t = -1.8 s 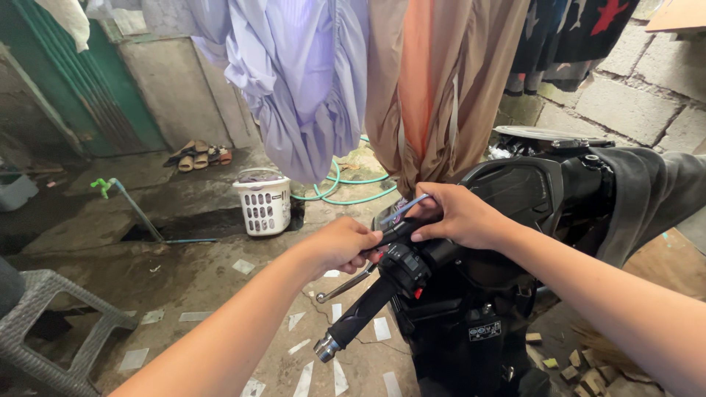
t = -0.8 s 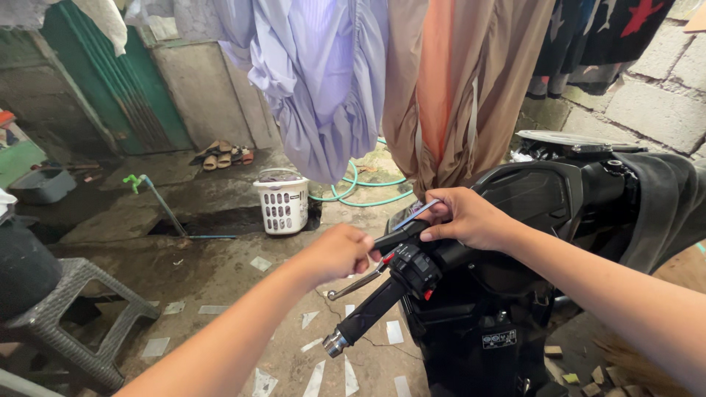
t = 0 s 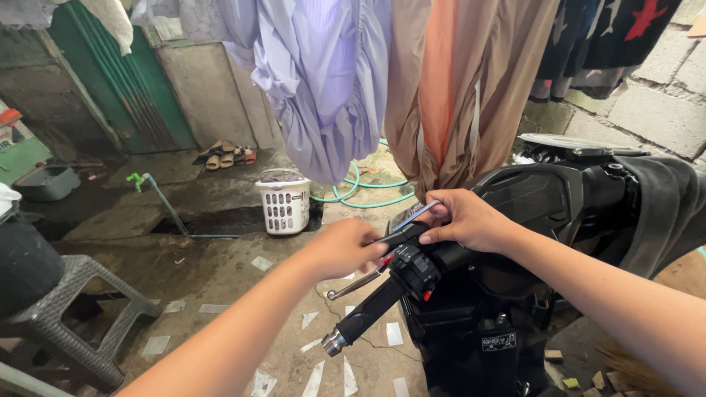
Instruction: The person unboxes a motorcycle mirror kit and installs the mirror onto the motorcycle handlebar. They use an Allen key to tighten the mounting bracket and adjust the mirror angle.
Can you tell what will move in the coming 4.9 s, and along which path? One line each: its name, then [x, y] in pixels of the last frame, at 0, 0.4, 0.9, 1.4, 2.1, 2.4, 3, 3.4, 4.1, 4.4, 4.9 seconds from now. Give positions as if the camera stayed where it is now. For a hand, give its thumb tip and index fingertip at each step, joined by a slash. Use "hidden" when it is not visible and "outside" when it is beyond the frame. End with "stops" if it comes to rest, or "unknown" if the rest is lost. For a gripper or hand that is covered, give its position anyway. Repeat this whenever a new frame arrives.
black mirror mounting stem: [400, 236] [413, 238] [421, 230] [425, 246] [437, 250] [448, 251] [469, 226] [446, 234] [414, 215] [405, 223] [397, 214]
silver Allen key: [416, 215] [436, 210] [470, 204] [464, 226] [489, 204] [487, 181] [496, 153] [494, 162] [476, 185] [445, 197] [440, 193]
left hand: [389, 248]/[382, 258] [423, 247]/[411, 251] [446, 241]/[438, 227] [443, 257]/[417, 247] [456, 264]/[441, 260] [465, 262]/[437, 242] [486, 225]/[468, 269] [428, 227]/[446, 272] [362, 174]/[382, 195] [325, 167]/[353, 198] [347, 178]/[369, 188]
right hand: [423, 240]/[449, 217] [455, 194]/[447, 210] [498, 175]/[514, 214] [486, 207]/[497, 230] [523, 156]/[496, 181] [460, 186]/[467, 221] [450, 160]/[482, 198] [456, 162]/[469, 206] [452, 179]/[446, 212] [428, 187]/[422, 216] [424, 190]/[422, 215]

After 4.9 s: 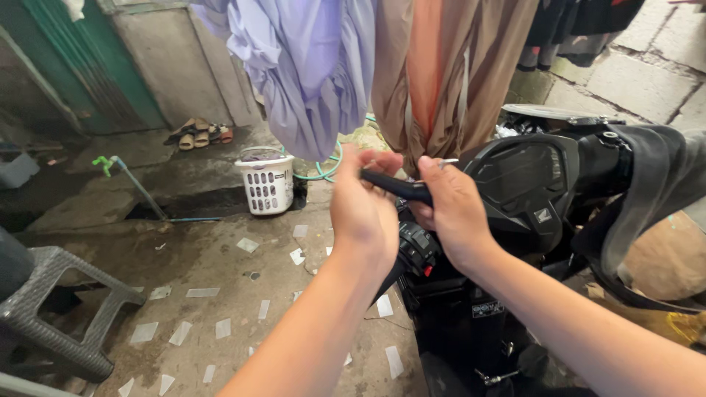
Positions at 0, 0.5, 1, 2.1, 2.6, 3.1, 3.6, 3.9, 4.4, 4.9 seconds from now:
black mirror mounting stem: [399, 186] [399, 173] [398, 168] [406, 199] [418, 205] [420, 217] [383, 211] [377, 209] [381, 210] [394, 198]
silver Allen key: [445, 163] [461, 141] [472, 152] [432, 215] [449, 217] [451, 227] [413, 217] [404, 218] [408, 221] [429, 214]
left hand: [345, 149]/[369, 160] [397, 172]/[396, 157] [388, 164]/[392, 152] [389, 159]/[419, 179] [403, 161]/[428, 183] [406, 173]/[431, 193] [362, 175]/[395, 185] [354, 172]/[383, 174] [359, 168]/[390, 174] [364, 147]/[401, 154]
right hand: [428, 160]/[425, 187] [449, 138]/[435, 160] [422, 182]/[422, 163] [423, 212]/[412, 227] [437, 220]/[414, 231] [439, 228]/[421, 238] [407, 220]/[376, 238] [399, 219]/[367, 234] [404, 223]/[371, 242] [430, 210]/[382, 234]

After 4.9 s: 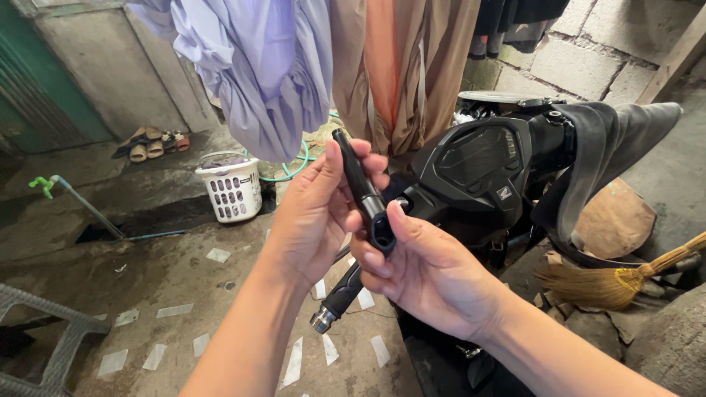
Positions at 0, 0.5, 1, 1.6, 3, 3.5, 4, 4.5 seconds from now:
black mirror mounting stem: [364, 193] [370, 196] [372, 196] [370, 198] [381, 209] [399, 207] [399, 197] [395, 211]
silver Allen key: [399, 204] [402, 210] [403, 208] [400, 208] [446, 165] [419, 170] [409, 172] [421, 173]
left hand: [329, 145]/[366, 149] [343, 144]/[374, 154] [350, 142]/[377, 156] [351, 148]/[372, 162] [364, 184]/[403, 210] [386, 177]/[421, 214] [392, 172]/[408, 210] [393, 154]/[421, 207]
right hand: [400, 201]/[356, 229] [400, 205]/[363, 235] [399, 209]/[364, 237] [392, 212]/[364, 242] [456, 175]/[469, 195] [431, 169]/[432, 176] [411, 173]/[419, 190] [421, 166]/[425, 187]

